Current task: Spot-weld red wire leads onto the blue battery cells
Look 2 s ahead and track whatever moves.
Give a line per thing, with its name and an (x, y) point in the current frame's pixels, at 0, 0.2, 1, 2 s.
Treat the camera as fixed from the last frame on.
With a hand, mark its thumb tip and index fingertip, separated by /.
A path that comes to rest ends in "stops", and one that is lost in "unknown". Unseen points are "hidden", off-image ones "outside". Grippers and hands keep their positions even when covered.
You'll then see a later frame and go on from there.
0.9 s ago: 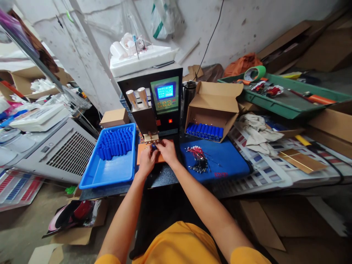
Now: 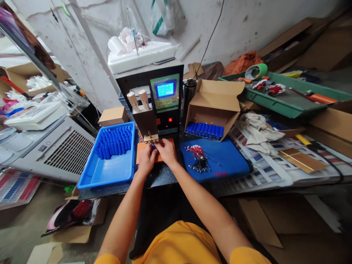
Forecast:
left hand: (155, 149)/(156, 147) (155, 148)/(156, 146) (157, 152)/(158, 147) (162, 156)/(162, 152)
right hand: (155, 141)/(156, 145) (155, 144)/(156, 145) (157, 151)/(157, 152) (196, 130)/(193, 130)

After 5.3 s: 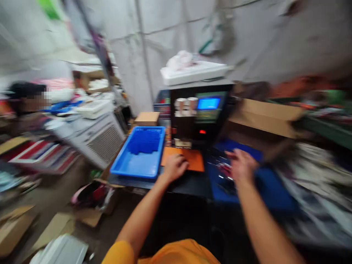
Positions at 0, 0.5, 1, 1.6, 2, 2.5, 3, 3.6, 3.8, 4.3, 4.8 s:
blue battery cell: hidden hidden hidden hidden hidden hidden hidden (177, 153) (180, 154) (184, 155) (184, 155)
thin wire lead: hidden (211, 158) (199, 159) (193, 163) (190, 160) (190, 158) (191, 159) (189, 159) (188, 158) (191, 157) (188, 153)
left hand: (189, 163)/(189, 164) (198, 164)/(195, 162) (197, 160)/(195, 163) (180, 157)/(178, 157) (162, 153)/(163, 152) (153, 151)/(154, 141) (153, 151)/(154, 147) (182, 157)/(178, 151) (184, 158)/(182, 154) (190, 158)/(188, 155) (188, 158)/(188, 154)

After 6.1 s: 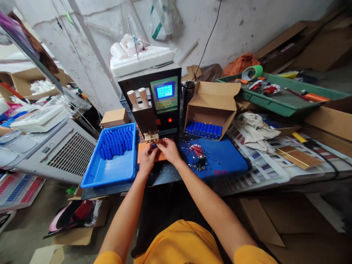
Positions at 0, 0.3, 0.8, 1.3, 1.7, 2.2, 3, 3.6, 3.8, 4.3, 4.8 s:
left hand: (157, 148)/(157, 144) (158, 148)/(157, 144) (147, 154)/(150, 155) (153, 155)/(153, 157) (158, 151)/(158, 156) (159, 156)/(160, 146) (156, 149)/(157, 148) stops
right hand: (156, 143)/(157, 144) (157, 145)/(160, 149) (157, 145)/(161, 150) (157, 147)/(160, 150) (157, 150)/(159, 151) (162, 145)/(163, 148) (161, 143)/(163, 147) (156, 143)/(157, 145) stops

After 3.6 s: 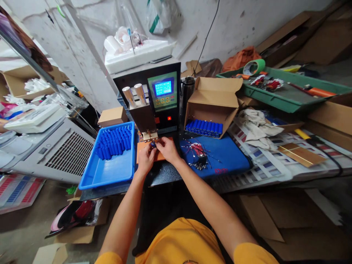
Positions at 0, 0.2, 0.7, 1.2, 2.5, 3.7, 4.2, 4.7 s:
blue battery cell: (152, 145) (152, 145) (152, 145) (152, 145) (192, 125) hidden hidden hidden
left hand: (155, 148)/(156, 146) (155, 148)/(156, 146) (155, 148)/(156, 145) (155, 147)/(156, 145) (191, 126)/(191, 120) (196, 134)/(197, 119) unknown
right hand: (155, 142)/(156, 144) (155, 142)/(155, 144) (154, 142)/(155, 145) (155, 143)/(155, 145) (231, 151)/(227, 149) (227, 149)/(225, 151) unknown

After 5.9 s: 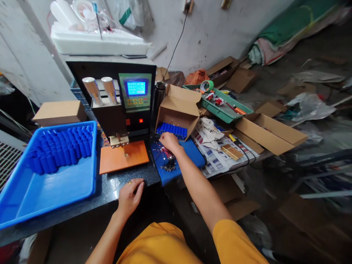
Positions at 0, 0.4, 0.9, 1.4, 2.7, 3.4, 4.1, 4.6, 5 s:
blue battery cell: hidden hidden hidden hidden hidden hidden (108, 152) (121, 150) (123, 148)
thin wire lead: hidden hidden hidden (180, 127) (128, 161) (131, 156) (131, 154) (131, 151) (127, 146)
left hand: (142, 184)/(144, 182) (142, 184)/(144, 182) (142, 184)/(145, 182) (139, 184)/(142, 180) (126, 165)/(125, 169) (53, 162)/(50, 150) (113, 154)/(109, 147) (127, 151)/(126, 149) (127, 151)/(126, 146)
right hand: (161, 139)/(160, 141) (162, 137)/(162, 139) (166, 141)/(165, 141) (179, 125)/(178, 129) (125, 163)/(129, 164) (128, 154)/(133, 155) (133, 152)/(136, 154) (135, 148)/(136, 150) (129, 143)/(130, 145)

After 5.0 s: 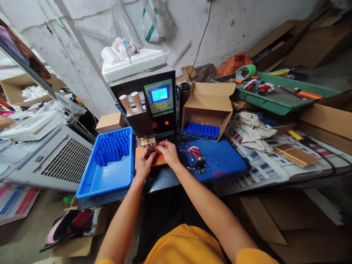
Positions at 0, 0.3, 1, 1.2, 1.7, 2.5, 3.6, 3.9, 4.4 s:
thin wire lead: (155, 147) (153, 146) (153, 147) (153, 148) (154, 150) (157, 149) (161, 153) (159, 154) (158, 150)
left hand: (155, 152)/(154, 148) (155, 152)/(154, 148) (155, 151)/(155, 148) (154, 152)/(155, 147) (155, 152)/(155, 149) (155, 161)/(156, 163) (155, 159)/(156, 152) (155, 154)/(154, 153) (155, 154)/(155, 152)
right hand: (156, 145)/(157, 146) (153, 146)/(153, 147) (153, 146)/(152, 147) (152, 146)/(153, 147) (153, 148)/(158, 154) (156, 147)/(158, 153) (161, 148)/(164, 152) (161, 148)/(163, 153) (159, 146)/(161, 150)

